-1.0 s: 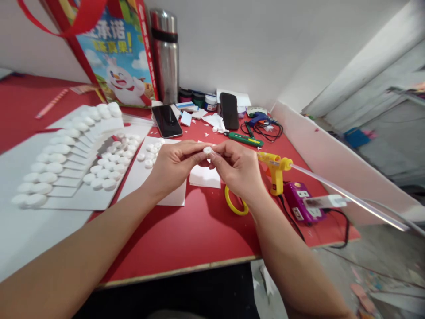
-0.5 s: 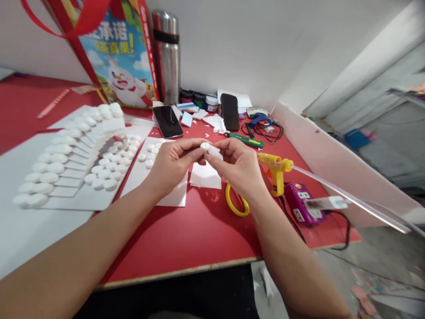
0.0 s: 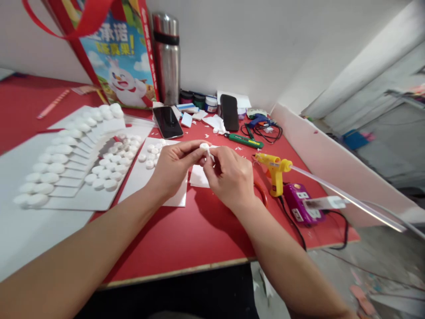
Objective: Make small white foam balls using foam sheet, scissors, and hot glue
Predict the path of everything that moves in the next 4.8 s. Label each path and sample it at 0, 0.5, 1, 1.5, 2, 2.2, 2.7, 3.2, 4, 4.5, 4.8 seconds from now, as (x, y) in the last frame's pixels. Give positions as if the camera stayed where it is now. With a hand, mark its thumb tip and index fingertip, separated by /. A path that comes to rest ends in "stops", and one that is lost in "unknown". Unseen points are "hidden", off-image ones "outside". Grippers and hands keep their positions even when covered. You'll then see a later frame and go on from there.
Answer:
small white foam ball with foam wrap: (206, 148) (193, 150) (194, 150) (190, 147) (200, 150) (205, 153) (206, 150) (207, 148) (208, 152) (206, 151) (206, 155)
left hand: (209, 149)/(210, 146) (197, 157)/(200, 149) (198, 153)/(203, 152) (196, 150)/(198, 144) (203, 151)/(206, 150) (207, 150)/(209, 148) (212, 152)/(214, 148) (210, 150)/(213, 145) (213, 156)/(214, 147) (216, 155)/(216, 149) (213, 158)/(215, 153)
right hand: (208, 157)/(207, 159) (223, 147)/(219, 154) (220, 145)/(211, 155) (206, 164)/(192, 151) (219, 148)/(213, 149) (212, 141)/(212, 151) (207, 150)/(211, 158) (209, 153)/(210, 158) (210, 155)/(212, 161) (211, 157)/(210, 160) (211, 159)/(210, 161)

